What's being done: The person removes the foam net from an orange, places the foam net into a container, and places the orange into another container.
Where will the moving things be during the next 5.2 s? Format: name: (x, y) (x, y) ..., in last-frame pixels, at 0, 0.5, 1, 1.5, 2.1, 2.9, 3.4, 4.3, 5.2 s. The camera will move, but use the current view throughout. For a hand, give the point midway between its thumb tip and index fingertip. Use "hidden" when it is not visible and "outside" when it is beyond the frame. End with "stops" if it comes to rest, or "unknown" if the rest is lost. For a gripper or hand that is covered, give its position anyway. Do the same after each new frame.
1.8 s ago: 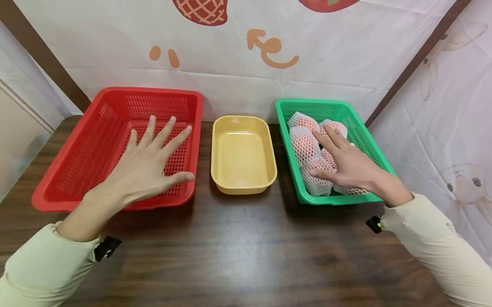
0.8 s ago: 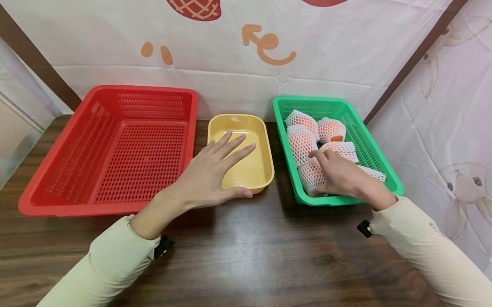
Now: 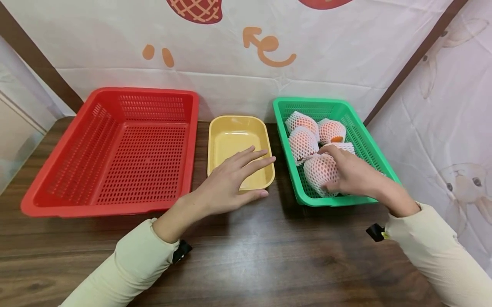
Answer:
orange: (321, 173) (327, 168) (308, 172) (276, 194) (244, 221) (235, 224) (234, 225) (235, 229) (240, 231)
white foam net: (321, 174) (327, 170) (307, 174) (276, 196) (242, 220) (236, 222) (235, 222) (236, 225) (240, 227)
left hand: (261, 176) (277, 182) (280, 182) (263, 197) (229, 217) (223, 217) (227, 222) (224, 214) (231, 219)
right hand: (311, 169) (315, 165) (298, 167) (265, 188) (240, 216) (231, 218) (235, 218) (231, 217) (236, 215)

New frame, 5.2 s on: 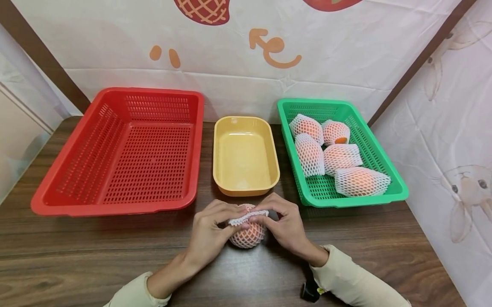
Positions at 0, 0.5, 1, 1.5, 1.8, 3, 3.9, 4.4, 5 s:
left hand: (237, 219) (231, 216) (239, 220) (232, 218) (230, 218) (228, 217) (227, 216) (222, 212) (235, 213)
right hand: (242, 214) (238, 215) (245, 214) (237, 214) (236, 219) (234, 221) (242, 213) (237, 213) (238, 206)

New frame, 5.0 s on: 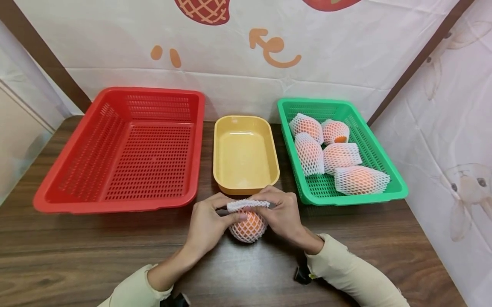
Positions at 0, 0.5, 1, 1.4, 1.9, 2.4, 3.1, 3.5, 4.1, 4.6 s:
orange: (248, 225) (241, 222) (246, 223) (249, 222) (245, 223) (240, 227) (249, 227) (244, 231) (237, 231) (247, 226)
white foam net: (248, 220) (241, 218) (246, 219) (249, 217) (245, 219) (241, 222) (249, 223) (244, 226) (240, 226) (248, 221)
left hand: (236, 211) (225, 206) (231, 207) (235, 209) (226, 207) (220, 206) (237, 212) (228, 208) (225, 209) (236, 209)

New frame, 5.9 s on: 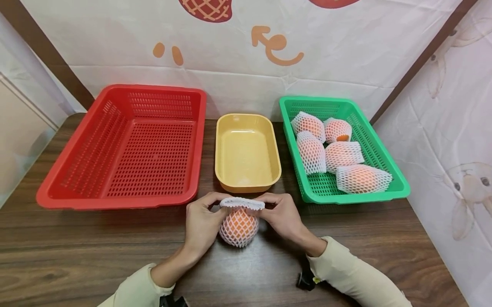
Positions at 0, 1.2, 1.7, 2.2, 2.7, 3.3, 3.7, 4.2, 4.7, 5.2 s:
left hand: (223, 201) (229, 209) (232, 210) (237, 211) (225, 208) (231, 208) (228, 209) (221, 205) stops

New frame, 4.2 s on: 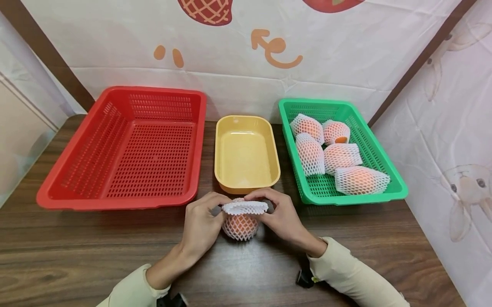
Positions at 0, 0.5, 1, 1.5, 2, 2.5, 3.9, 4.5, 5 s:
white foam net: (242, 217) (243, 215) (243, 216) (240, 218) (243, 215) (241, 215) (241, 214) (242, 208) (241, 205)
left hand: (220, 206) (223, 204) (221, 207) (220, 204) (232, 207) (225, 207) (225, 206) (229, 207) (226, 204)

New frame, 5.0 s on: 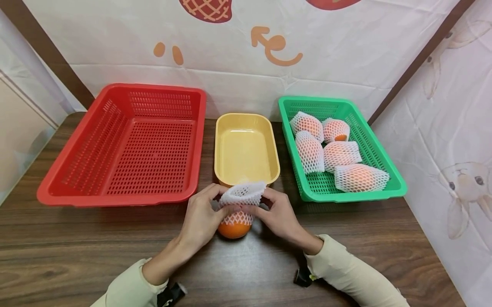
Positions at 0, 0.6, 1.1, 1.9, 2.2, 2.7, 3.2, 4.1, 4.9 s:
orange: (234, 223) (235, 221) (235, 222) (235, 222) (235, 223) (239, 218) (240, 217) (217, 196) (150, 122)
white foam net: (241, 203) (242, 195) (243, 196) (242, 191) (242, 192) (251, 178) (256, 169) (248, 147) (238, 141)
left hand: (226, 202) (228, 201) (230, 202) (229, 200) (232, 202) (231, 213) (234, 215) (217, 195) (146, 116)
right hand: (234, 201) (236, 198) (237, 199) (234, 200) (235, 200) (240, 193) (247, 183) (242, 161) (234, 150)

